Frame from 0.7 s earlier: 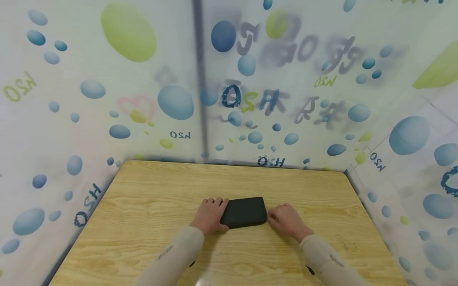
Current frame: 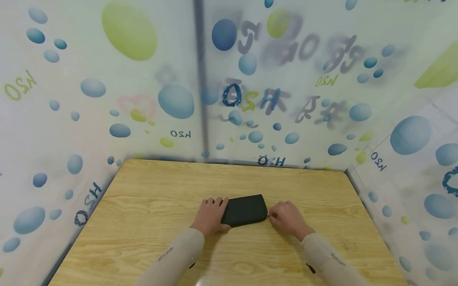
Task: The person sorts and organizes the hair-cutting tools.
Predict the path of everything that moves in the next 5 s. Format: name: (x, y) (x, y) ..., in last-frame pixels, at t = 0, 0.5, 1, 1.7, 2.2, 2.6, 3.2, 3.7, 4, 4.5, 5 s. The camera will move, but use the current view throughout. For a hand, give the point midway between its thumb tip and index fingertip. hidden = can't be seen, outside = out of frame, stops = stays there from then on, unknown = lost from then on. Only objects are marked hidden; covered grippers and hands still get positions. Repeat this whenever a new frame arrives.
right hand: (266, 218) (264, 223) (260, 226) (261, 214) (258, 202) (256, 198) (256, 197) (256, 198) (257, 199) stops

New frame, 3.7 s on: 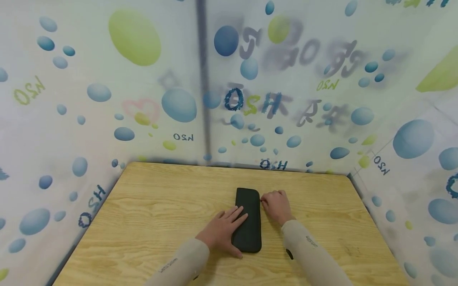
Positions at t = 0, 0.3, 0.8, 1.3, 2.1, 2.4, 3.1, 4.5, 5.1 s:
right hand: (258, 201) (259, 202) (260, 204) (260, 205) (260, 208) (260, 209) (260, 212) (261, 215) (261, 218)

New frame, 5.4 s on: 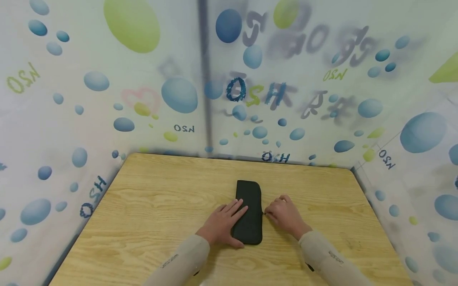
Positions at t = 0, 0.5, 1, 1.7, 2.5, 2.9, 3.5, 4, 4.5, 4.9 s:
black zippered tool case: (248, 211) (248, 211) (248, 212) (247, 212) (247, 210) (244, 208) (243, 209) (243, 209) (237, 211) (233, 211)
right hand: (262, 214) (261, 219) (261, 223) (260, 227) (261, 226) (261, 218) (261, 212) (262, 212) (256, 215) (254, 215)

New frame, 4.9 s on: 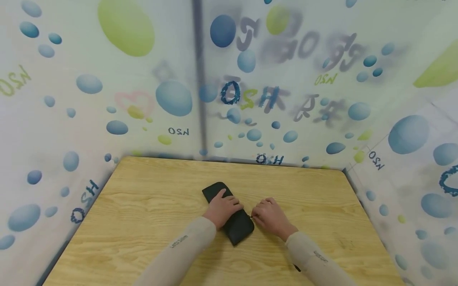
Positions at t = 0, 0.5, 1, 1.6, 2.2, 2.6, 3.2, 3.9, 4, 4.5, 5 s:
right hand: (249, 217) (250, 220) (251, 223) (252, 228) (252, 230) (252, 232) (250, 236) (247, 241) (246, 242) (245, 243) (240, 247)

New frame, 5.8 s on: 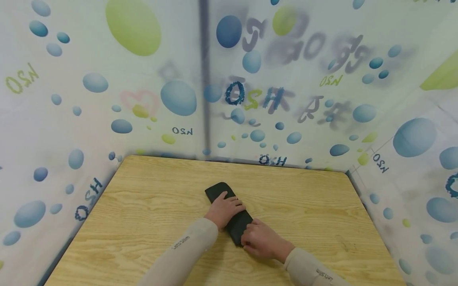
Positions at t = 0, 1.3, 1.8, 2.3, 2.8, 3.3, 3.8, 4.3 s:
left hand: (231, 220) (234, 217) (239, 219) (238, 218) (245, 218) (246, 218) (237, 216) (220, 211)
right hand: (240, 249) (242, 248) (242, 247) (244, 244) (258, 232) (266, 226) (271, 224) (275, 217)

